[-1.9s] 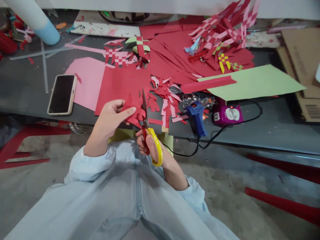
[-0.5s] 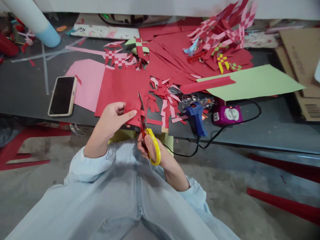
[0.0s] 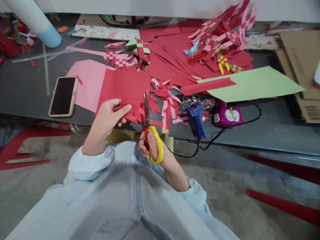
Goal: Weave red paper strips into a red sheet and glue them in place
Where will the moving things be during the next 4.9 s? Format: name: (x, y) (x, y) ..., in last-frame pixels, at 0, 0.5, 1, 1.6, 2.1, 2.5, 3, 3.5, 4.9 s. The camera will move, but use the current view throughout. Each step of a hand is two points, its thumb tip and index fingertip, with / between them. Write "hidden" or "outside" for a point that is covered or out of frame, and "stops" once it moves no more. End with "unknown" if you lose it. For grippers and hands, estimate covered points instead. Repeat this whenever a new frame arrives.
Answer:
scissors with yellow and red handles: (150, 130) (158, 126) (156, 125) (154, 124) (154, 124) (153, 125) (151, 127) (132, 121) (155, 113)
all-red woven paper piece: (134, 110) (126, 107) (125, 106) (123, 107) (121, 108) stops
left hand: (136, 107)/(123, 111) (122, 105)/(120, 102) (117, 101)/(120, 99) (117, 101)/(122, 98) (117, 101)/(122, 99) (107, 99)/(117, 100) (100, 96)/(110, 94) (118, 129)/(120, 137) (136, 111)/(131, 119)
right hand: (147, 131)/(141, 139) (157, 126)/(147, 133) (155, 126)/(148, 133) (156, 125)/(147, 132) (155, 125)/(147, 133) (152, 126)/(146, 134) (149, 130)/(144, 135) (129, 129)/(133, 126) (150, 125)/(158, 122)

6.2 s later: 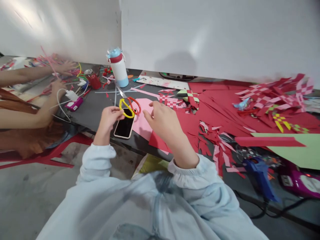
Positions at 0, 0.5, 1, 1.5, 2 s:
scissors with yellow and red handles: (126, 102) (121, 98) (117, 95) stops
right hand: (145, 111)/(149, 109) (153, 110)/(148, 109) (166, 124)/(162, 116) (188, 142)/(188, 124) (196, 155)/(199, 134)

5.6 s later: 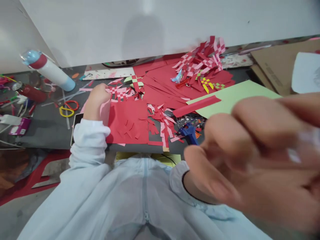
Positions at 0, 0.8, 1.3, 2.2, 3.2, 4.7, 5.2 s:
all-red woven paper piece: (128, 128) (128, 128) (128, 128) (128, 128) (130, 133) (139, 143) (141, 146)
pink and red checkered woven paper: (121, 93) (123, 94) (111, 71) hidden (118, 110) stops
left hand: (109, 96)/(109, 89) (113, 93)/(112, 88) (103, 69)/(101, 65) unknown

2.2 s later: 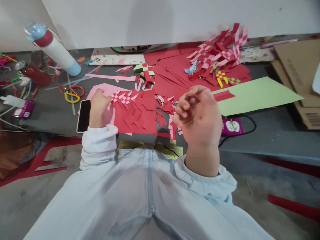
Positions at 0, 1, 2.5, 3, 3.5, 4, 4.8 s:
all-red woven paper piece: (134, 120) (136, 122) (147, 133) (150, 136) (149, 134) (151, 134) (153, 137)
right hand: (201, 85)/(190, 99) (146, 128)/(146, 132) (166, 127)/(157, 125) (157, 132)/(158, 139) (155, 130)/(156, 137) (163, 129)/(159, 138) (160, 135)/(158, 139)

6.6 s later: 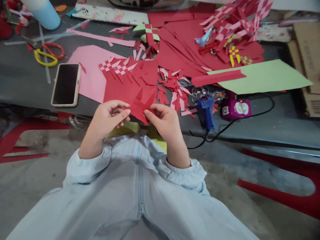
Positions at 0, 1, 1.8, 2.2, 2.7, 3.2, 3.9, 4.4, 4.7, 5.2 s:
all-red woven paper piece: (141, 106) (140, 108) (140, 111) (136, 109) (135, 108) (134, 108) (130, 104) stops
left hand: (133, 111)/(129, 109) (127, 102)/(129, 101) (133, 110)/(129, 116) (127, 109)/(126, 113) (126, 107)/(125, 111) (124, 107)/(122, 103) (110, 107)/(120, 104) (119, 115)/(129, 112) stops
right hand: (141, 111)/(145, 112) (146, 107)/(145, 112) (149, 102)/(148, 116) (143, 114)/(145, 113) (142, 117)/(145, 111) (144, 115)/(146, 108) (152, 113)/(152, 107) (147, 117)/(140, 115) (145, 120)/(137, 119) (145, 121)/(138, 120)

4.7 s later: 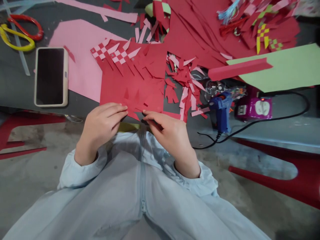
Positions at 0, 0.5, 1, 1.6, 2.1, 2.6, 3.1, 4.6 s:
blue hot glue gun: (222, 110) (222, 110) (222, 110) (224, 105) (219, 98) (216, 96) (219, 109) (191, 127)
left hand: (119, 117)/(130, 114) (119, 117)/(129, 114) (121, 116)/(129, 113) (148, 112)/(152, 107) (179, 123)/(181, 121) (183, 125)/(184, 123) (176, 123)/(177, 121) (144, 124)/(133, 118)
right hand: (150, 122)/(141, 121) (150, 123)/(141, 121) (155, 124)/(147, 121) (221, 116)/(228, 110) (213, 107)/(226, 103) (212, 105)/(219, 103) (219, 115)/(225, 107) (179, 141)/(186, 150)

